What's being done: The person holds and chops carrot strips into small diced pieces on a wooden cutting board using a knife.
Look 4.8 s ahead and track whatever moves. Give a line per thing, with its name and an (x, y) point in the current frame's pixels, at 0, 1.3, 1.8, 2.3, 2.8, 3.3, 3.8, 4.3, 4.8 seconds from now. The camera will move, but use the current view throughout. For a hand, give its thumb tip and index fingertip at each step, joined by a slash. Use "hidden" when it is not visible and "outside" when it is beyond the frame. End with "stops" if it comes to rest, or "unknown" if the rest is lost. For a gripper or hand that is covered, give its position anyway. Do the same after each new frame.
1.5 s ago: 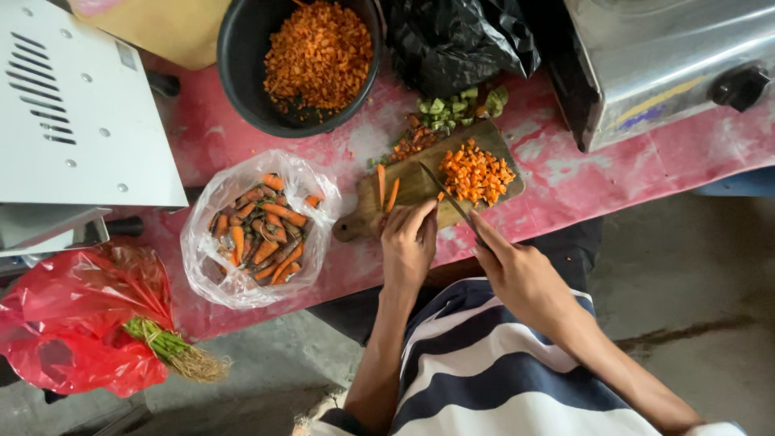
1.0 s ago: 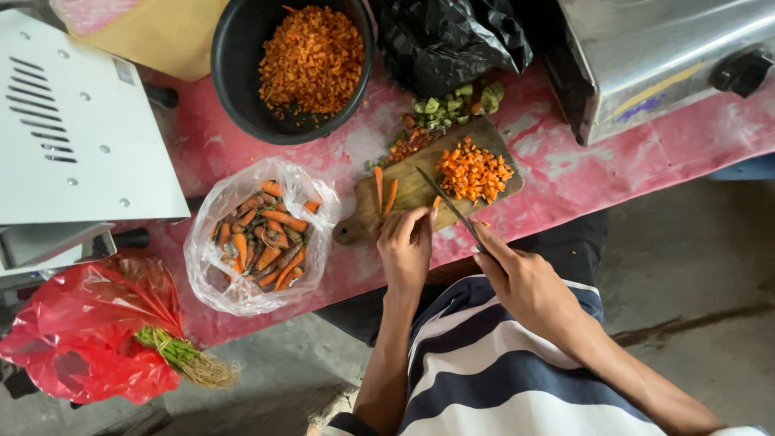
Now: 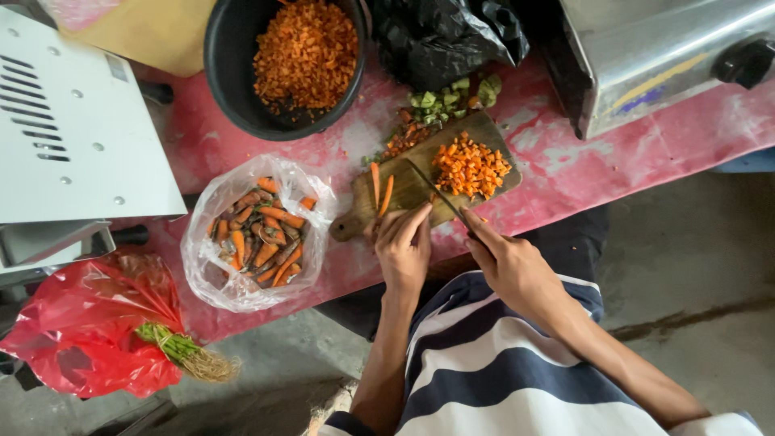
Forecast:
black-handled kitchen knife: (449, 203) (449, 211) (448, 206) (440, 200) (455, 222) (487, 207) (485, 181) (467, 192) (453, 181)
thin carrot strip: (386, 195) (386, 195) (386, 195) (386, 195) (386, 195) (403, 193) (424, 184) (428, 177) (424, 175)
left hand: (426, 215)/(426, 204) (424, 216)/(424, 206) (423, 212)/(423, 200) (422, 212)/(421, 200) (411, 212)/(405, 203) (413, 211)/(405, 197) (420, 205)/(422, 181) (428, 196)/(434, 174) (428, 197)/(434, 175)
right hand: (472, 249)/(469, 210) (474, 251)/(469, 217) (473, 251)/(471, 216) (463, 243)/(459, 206) (479, 258)/(476, 229) (504, 244)/(500, 223) (504, 221)/(498, 197) (488, 227)/(482, 192) (481, 213)/(474, 185)

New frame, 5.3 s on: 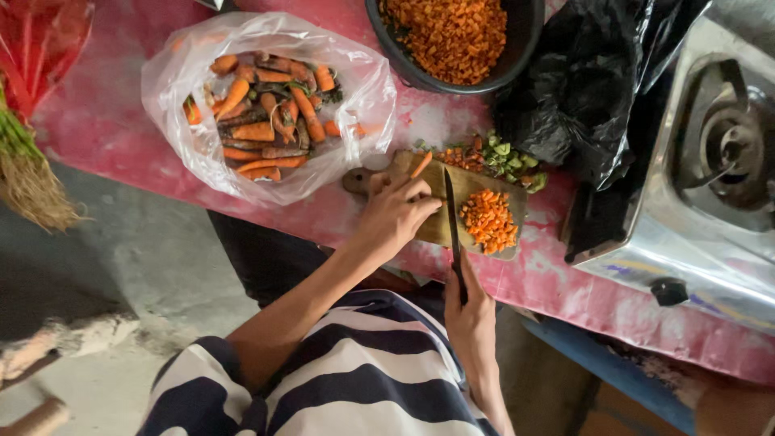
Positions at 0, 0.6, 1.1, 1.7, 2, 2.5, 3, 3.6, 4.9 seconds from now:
thin carrot strip: (436, 202) (435, 197) (437, 195) (436, 198) (441, 202) (440, 205) (448, 210) stops
right hand: (451, 267)/(462, 243) (446, 262)/(459, 235) (446, 266)/(460, 243) (436, 265)/(452, 238) (440, 263)/(454, 238) (437, 263)/(454, 235) (448, 257)/(466, 231) (458, 282)/(473, 257) (454, 276)/(466, 252)

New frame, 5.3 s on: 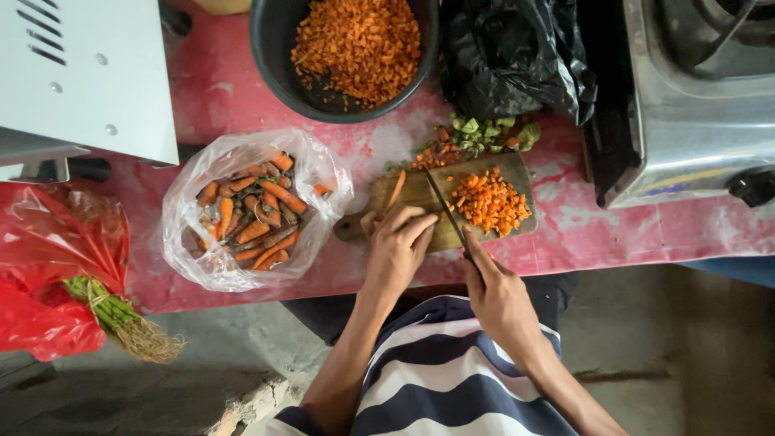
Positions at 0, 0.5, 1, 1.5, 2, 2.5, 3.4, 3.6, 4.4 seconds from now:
right hand: (466, 265)/(469, 231) (469, 267)/(474, 234) (475, 274)/(479, 242) (477, 276)/(483, 245) (476, 278)/(481, 244) (474, 269)/(479, 237) (466, 271)/(472, 239) (473, 271)/(478, 237) (468, 277)/(469, 240)

